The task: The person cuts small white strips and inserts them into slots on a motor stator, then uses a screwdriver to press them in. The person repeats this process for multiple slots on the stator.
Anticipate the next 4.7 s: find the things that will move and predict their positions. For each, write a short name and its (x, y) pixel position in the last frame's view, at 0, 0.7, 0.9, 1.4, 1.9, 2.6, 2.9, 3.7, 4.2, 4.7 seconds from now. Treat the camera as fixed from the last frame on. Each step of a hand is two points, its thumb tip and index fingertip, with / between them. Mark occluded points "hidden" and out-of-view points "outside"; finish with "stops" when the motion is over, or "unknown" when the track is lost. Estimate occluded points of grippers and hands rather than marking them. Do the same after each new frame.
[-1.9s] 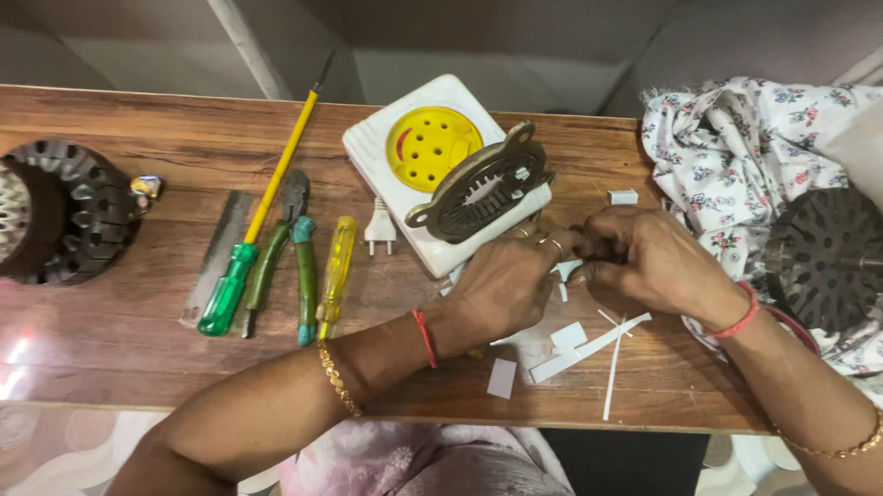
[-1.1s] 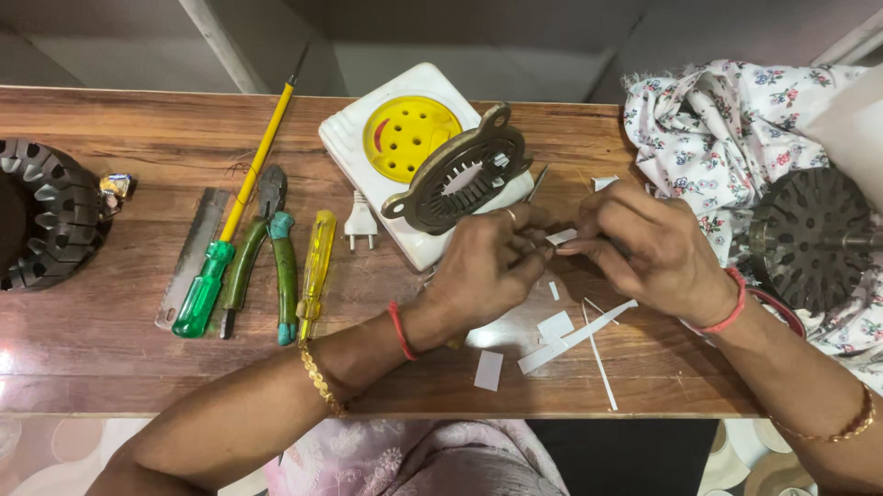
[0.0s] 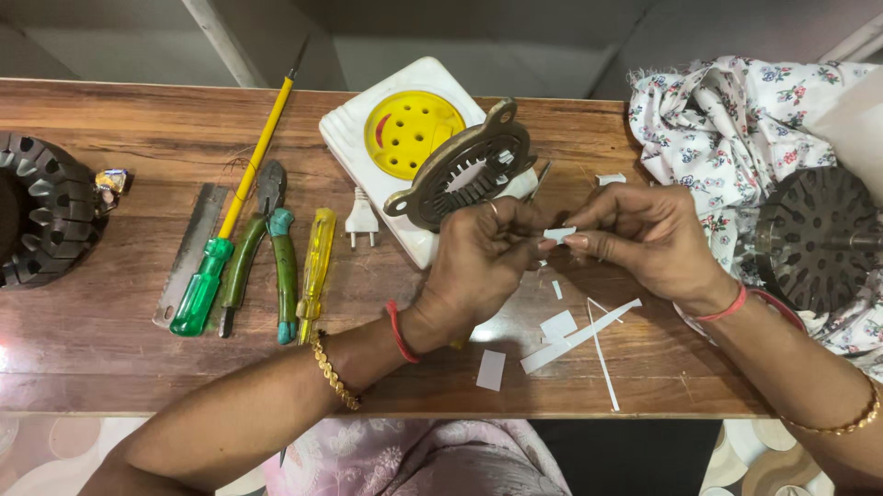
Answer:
small white insulation paper piece: (559, 234) (557, 242) (557, 246) (553, 249) (562, 257) (559, 258) (569, 245) (575, 247) (549, 215) (522, 180)
left hand: (548, 246)/(549, 229) (546, 242)/(547, 240) (552, 243)/(552, 243) (535, 257)/(539, 240) (543, 254)/(549, 245) (549, 252)/(549, 246) (555, 269)/(561, 240) (547, 255)/(560, 245) (539, 258)/(567, 239) (492, 212)/(471, 72)
right hand: (578, 242)/(572, 232) (578, 243)/(575, 241) (575, 247)/(576, 243) (568, 269)/(562, 242) (574, 275)/(577, 247) (572, 266)/(576, 257) (582, 253)/(585, 249) (581, 258)/(585, 249) (564, 260)/(574, 256) (548, 182)/(545, 181)

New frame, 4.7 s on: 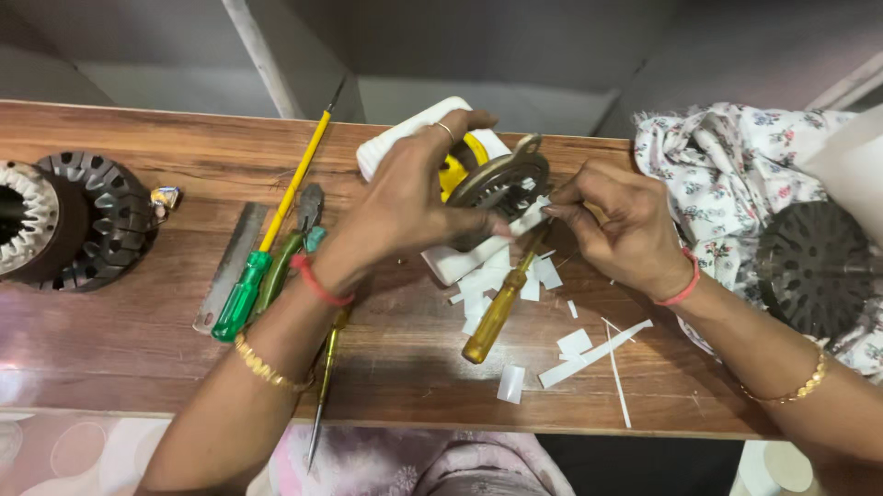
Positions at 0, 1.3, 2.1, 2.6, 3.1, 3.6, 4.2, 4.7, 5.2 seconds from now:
slotted metal stator with mounting lugs: (499, 190) (500, 197) (479, 232) (486, 237) (488, 228) stops
small white insulation paper piece: (542, 204) (540, 185) (513, 234) (515, 240) (517, 245) (511, 250) hidden hidden (513, 245)
left hand: (521, 228)/(506, 109) (516, 170)/(521, 153) (499, 186)/(513, 194) (511, 193)/(521, 198) (498, 172)/(515, 184) (498, 180)/(513, 188) (508, 179)/(525, 188) stops
right hand: (565, 206)/(563, 204) (581, 208)/(565, 198) (550, 254)/(528, 246) (545, 260)/(526, 244) (547, 257)/(533, 248) (540, 258)/(529, 250) (528, 257)/(535, 252) (539, 278)/(525, 265) (525, 262)/(544, 247)

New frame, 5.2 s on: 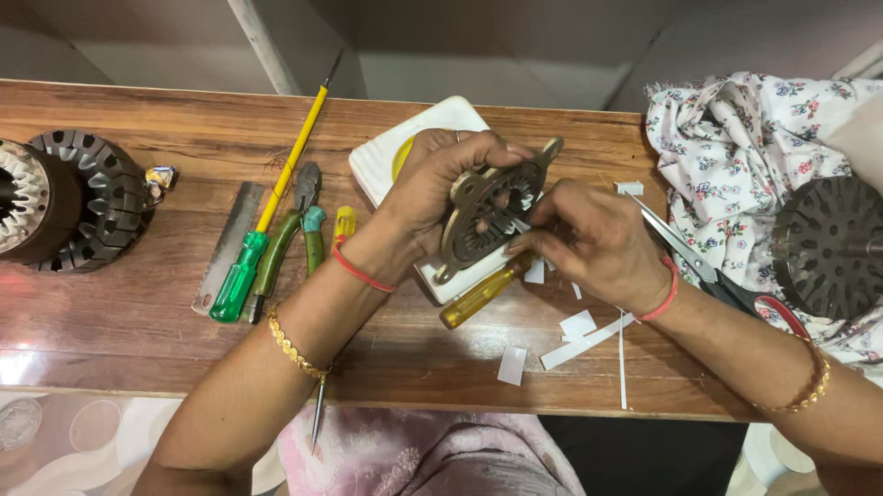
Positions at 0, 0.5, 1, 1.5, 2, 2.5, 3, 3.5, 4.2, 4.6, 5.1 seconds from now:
left hand: (507, 152)/(524, 162) (502, 152)/(520, 161) (506, 150)/(527, 163) (506, 150)/(527, 163) (506, 154)/(524, 164) (515, 158)/(527, 177) (506, 155)/(516, 171) (503, 155)/(512, 175) (480, 212)/(493, 201) (479, 212)/(491, 201) (482, 193)/(493, 186)
right hand: (528, 241)/(548, 225) (534, 229)/(537, 226) (527, 222)/(530, 203) (523, 226)/(541, 209) (532, 236)/(526, 225) (528, 236)/(523, 227) (529, 241)/(524, 228) (533, 238)/(536, 230) (517, 260)/(518, 243) (526, 253)/(522, 233) (603, 143)/(612, 139)

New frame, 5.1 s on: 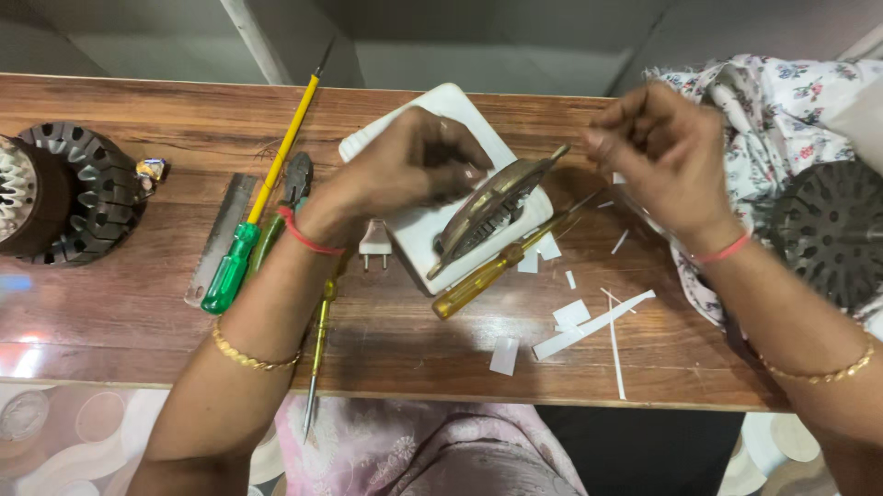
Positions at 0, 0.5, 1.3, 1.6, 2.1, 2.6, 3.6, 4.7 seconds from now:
small white folded insulation paper piece: (618, 178) hidden hidden (617, 194) (582, 248) (596, 252) (594, 241) (591, 241)
left hand: (472, 183)/(483, 175) (596, 297)/(614, 279) (515, 253)/(527, 193) (588, 312)/(609, 248) (571, 272)/(570, 247) (570, 255)/(572, 256) (586, 246)/(587, 250) (584, 244)/(582, 247)
right hand: (594, 130)/(604, 126) (621, 191)/(616, 180) (606, 172)/(636, 166) (635, 185)/(619, 178) (606, 254)/(592, 242) (609, 257)/(605, 244) (606, 265)/(626, 235) (609, 256)/(603, 242)

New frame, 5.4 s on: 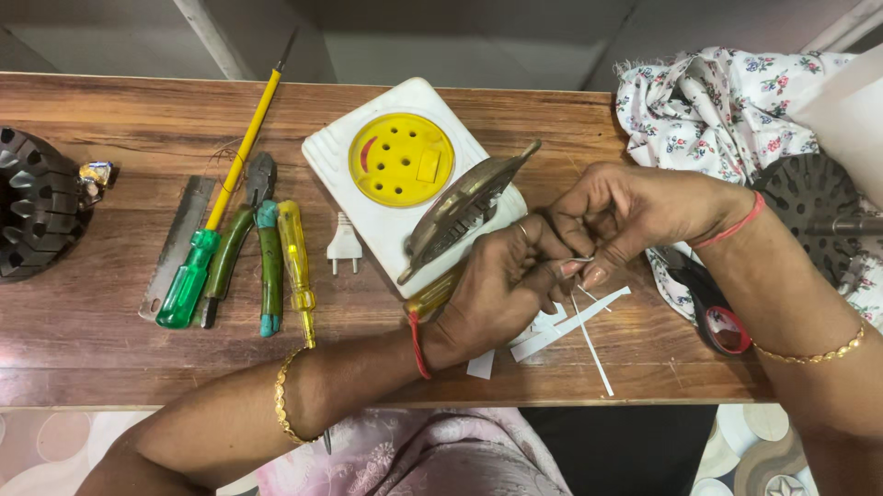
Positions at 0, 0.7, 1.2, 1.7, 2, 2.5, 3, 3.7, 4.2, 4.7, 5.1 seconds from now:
small white folded insulation paper piece: (579, 260) (563, 242) (556, 236) (557, 235) (559, 233) (550, 231) (547, 228) (555, 228) (553, 226) (552, 219) (562, 223)
scissors with black and red handles: (687, 273) (687, 273) (687, 273) (687, 273) (687, 273) (687, 273) (687, 273) (687, 273) (684, 272) (699, 270) (660, 288)
left hand: (568, 262)/(570, 266) (554, 252)/(553, 255) (547, 251)/(550, 250) (554, 248)/(553, 246) (553, 245)/(551, 241) (549, 239)/(545, 233) (545, 234)/(549, 230) (552, 236)/(550, 238) (549, 231)/(552, 233) (545, 223)/(554, 228) (556, 228)/(569, 232)
right hand: (592, 286)/(599, 264) (580, 254)/(573, 244) (567, 240)/(576, 233) (574, 233)/(569, 224) (577, 231)/(568, 225) (576, 221)/(573, 214) (570, 220)/(564, 218) (606, 181)/(591, 172) (711, 317)/(707, 268) (742, 330)/(762, 269) (675, 373)/(680, 295)

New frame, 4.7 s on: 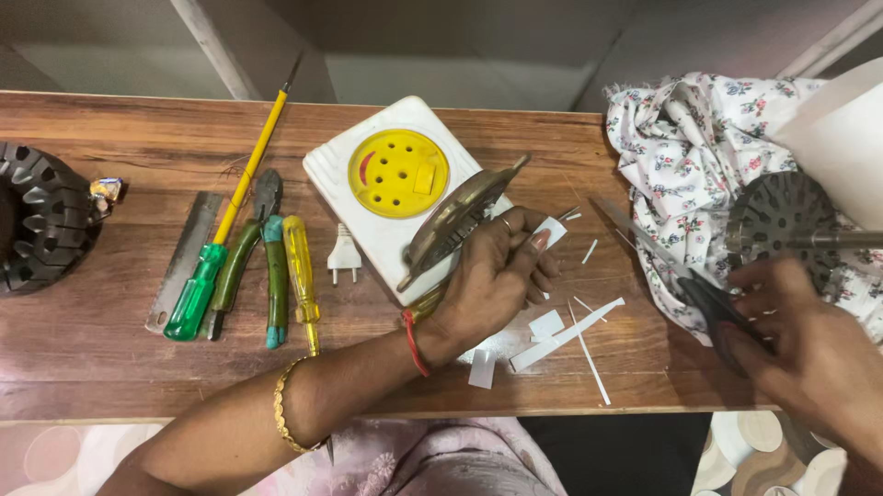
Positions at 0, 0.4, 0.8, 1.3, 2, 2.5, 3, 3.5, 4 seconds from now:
small white folded insulation paper piece: (549, 231) (559, 236) (567, 246) (575, 255) (578, 262) (578, 269) (575, 271) (572, 272) (571, 266)
scissors with black and red handles: (688, 280) (653, 298) (626, 301) (631, 300) (635, 311) (633, 314) (627, 315) stops
left hand: (543, 235)/(551, 240) (553, 240)/(565, 244) (559, 251)/(570, 257) (566, 260)/(579, 264) (568, 264)/(576, 277) (572, 270)/(575, 286) (571, 270)/(571, 291) (569, 271)/(569, 291) (565, 264)/(564, 285)
right hand: (732, 338)/(749, 279) (669, 379)/(672, 304) (650, 383)/(646, 306) (653, 374)/(649, 312) (669, 381)/(663, 328) (665, 388)/(661, 334) (660, 385)/(654, 336) (659, 382)/(653, 337) (653, 381)/(650, 327)

